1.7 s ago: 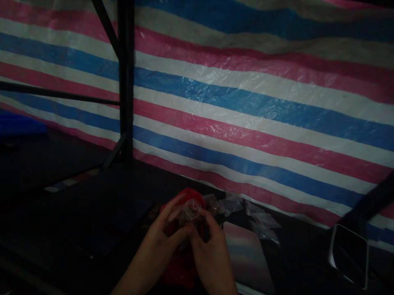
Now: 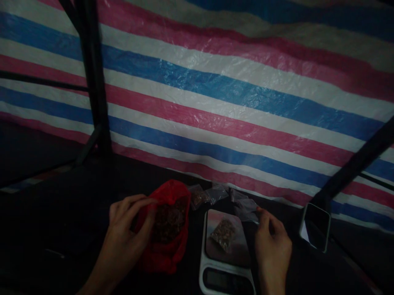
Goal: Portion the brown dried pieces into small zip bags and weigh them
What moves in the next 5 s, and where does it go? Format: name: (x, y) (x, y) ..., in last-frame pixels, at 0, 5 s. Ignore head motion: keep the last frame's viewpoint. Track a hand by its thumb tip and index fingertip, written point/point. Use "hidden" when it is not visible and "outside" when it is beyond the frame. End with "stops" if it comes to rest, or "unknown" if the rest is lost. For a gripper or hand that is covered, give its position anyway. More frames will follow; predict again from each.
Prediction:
right hand: (263, 213)/(255, 211) (233, 217)/(232, 221)

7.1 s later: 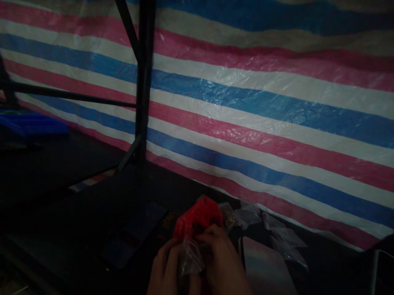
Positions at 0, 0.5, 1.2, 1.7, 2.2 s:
small clear zip bag of brown pieces: hidden hidden (192, 253) (192, 256) (178, 252)
small clear plastic scoop cup: hidden (196, 245) (209, 242) (209, 243) (211, 240)
right hand: (210, 257)/(192, 241) (199, 255)/(188, 234) (214, 252)/(198, 229) (215, 253)/(197, 231) (215, 244)/(211, 218)

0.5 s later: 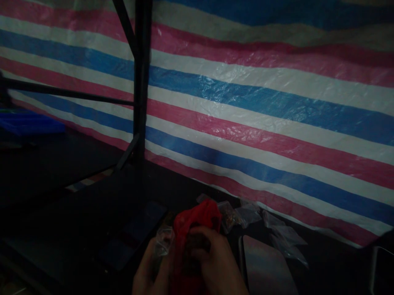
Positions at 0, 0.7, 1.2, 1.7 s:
small clear zip bag of brown pieces: hidden (193, 253) (193, 256) (178, 252)
small clear plastic scoop cup: (196, 244) (210, 242) (210, 243) (211, 239)
right hand: (200, 254)/(188, 234) (215, 252)/(198, 229) (216, 253)/(197, 231) (216, 244)/(211, 218)

